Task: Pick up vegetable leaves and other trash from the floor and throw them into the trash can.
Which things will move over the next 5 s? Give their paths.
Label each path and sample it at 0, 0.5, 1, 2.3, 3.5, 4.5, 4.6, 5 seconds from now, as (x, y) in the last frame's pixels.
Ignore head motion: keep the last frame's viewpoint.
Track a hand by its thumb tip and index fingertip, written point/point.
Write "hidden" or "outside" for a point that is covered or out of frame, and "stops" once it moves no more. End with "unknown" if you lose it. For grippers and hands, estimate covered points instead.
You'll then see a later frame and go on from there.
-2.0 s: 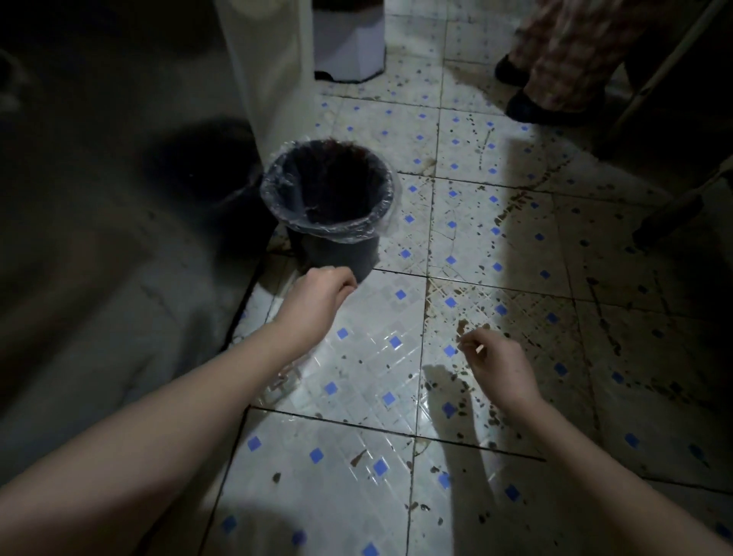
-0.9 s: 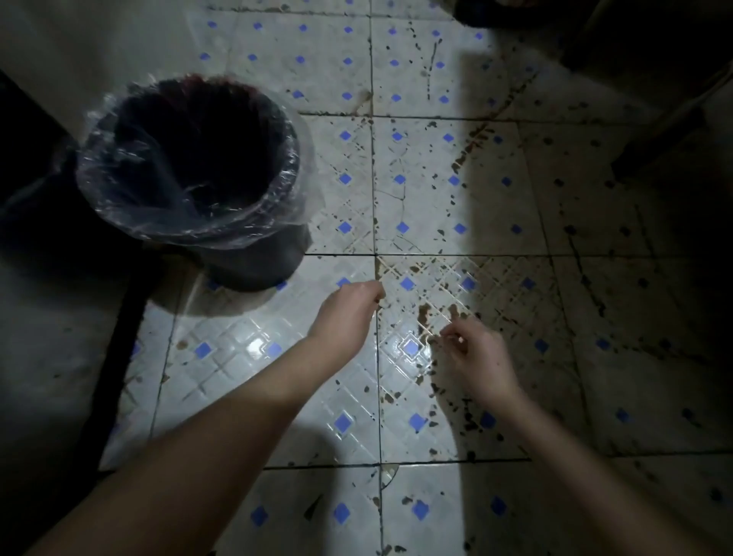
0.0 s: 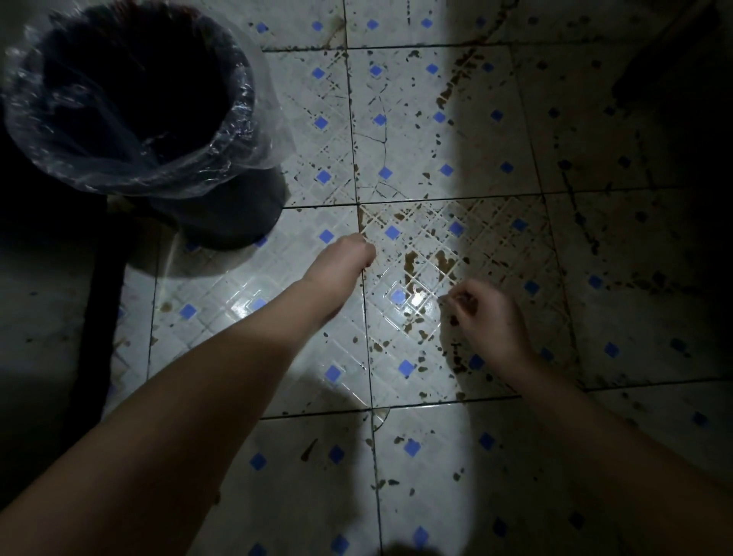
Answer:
small pale vegetable scraps: hidden hidden hidden (279, 351) (279, 350) (184, 190) (166, 167) (148, 112)
left hand: (356, 261)/(361, 263) (350, 267)/(353, 268) (349, 270)/(357, 270) (260, 352)/(270, 349) (257, 355)/(260, 363) (113, 206)/(134, 202) (80, 181)/(113, 172) (17, 96)/(62, 95)
right hand: (451, 305)/(448, 301) (448, 310)/(441, 302) (440, 309)/(434, 306) (366, 349)/(360, 348) (371, 340)/(365, 339) (282, 178)/(264, 174) (258, 157)/(242, 157) (189, 87)/(170, 66)

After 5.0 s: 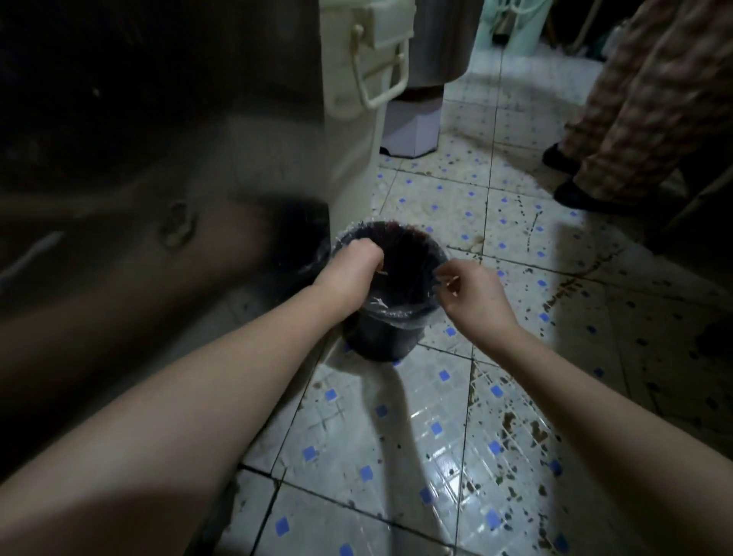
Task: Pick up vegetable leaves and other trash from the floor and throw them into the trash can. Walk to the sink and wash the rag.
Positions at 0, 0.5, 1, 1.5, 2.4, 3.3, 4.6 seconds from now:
small pale vegetable scraps: (381, 272) (384, 303) stops
left hand: (362, 265)/(375, 267) (356, 268)/(373, 267) (381, 275)/(375, 246) (372, 267)/(365, 265) outside unknown
right hand: (441, 283)/(432, 271) (409, 297)/(412, 261) (420, 289)/(421, 260) (468, 312)/(462, 305) outside unknown

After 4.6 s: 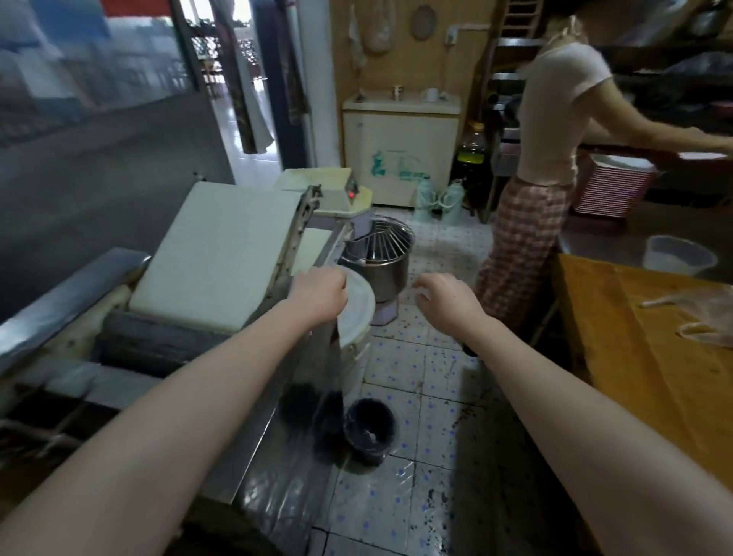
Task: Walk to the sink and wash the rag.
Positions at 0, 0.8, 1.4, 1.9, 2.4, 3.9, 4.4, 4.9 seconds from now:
left hand: (339, 285)/(338, 283) outside unknown
right hand: (419, 291)/(414, 286) (27, 452)/(16, 458) unknown

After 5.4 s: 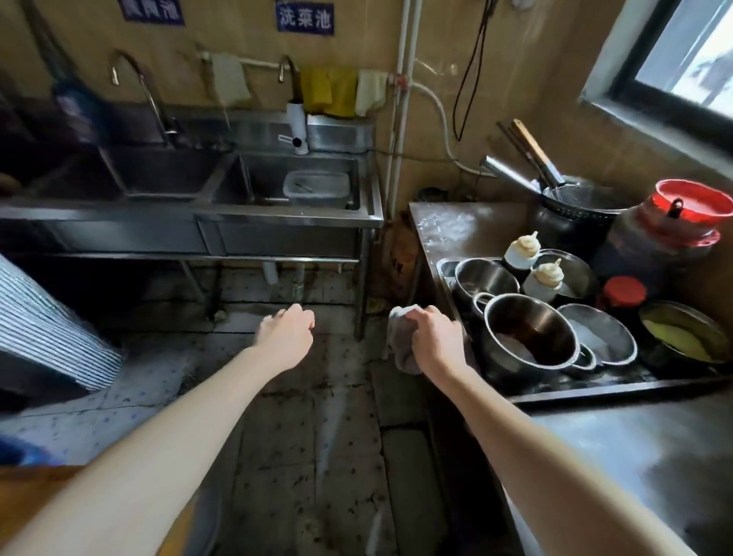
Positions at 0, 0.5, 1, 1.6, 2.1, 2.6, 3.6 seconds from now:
gray rag: (402, 337) (343, 239) (335, 198) (322, 188) (317, 198) (320, 198) (327, 202)
left hand: (302, 323)/(310, 322) (256, 244)/(266, 244) (276, 201)/(279, 203) (274, 189)/(276, 191) (275, 187)/(278, 191) (279, 190)/(284, 194) (282, 183)/(289, 184)
right hand: (421, 327)/(405, 321) (360, 229)/(349, 222) (348, 190)/(339, 191) (332, 182)/(325, 183) (319, 201)/(321, 196) (333, 211)/(319, 199) (343, 211)/(332, 193)

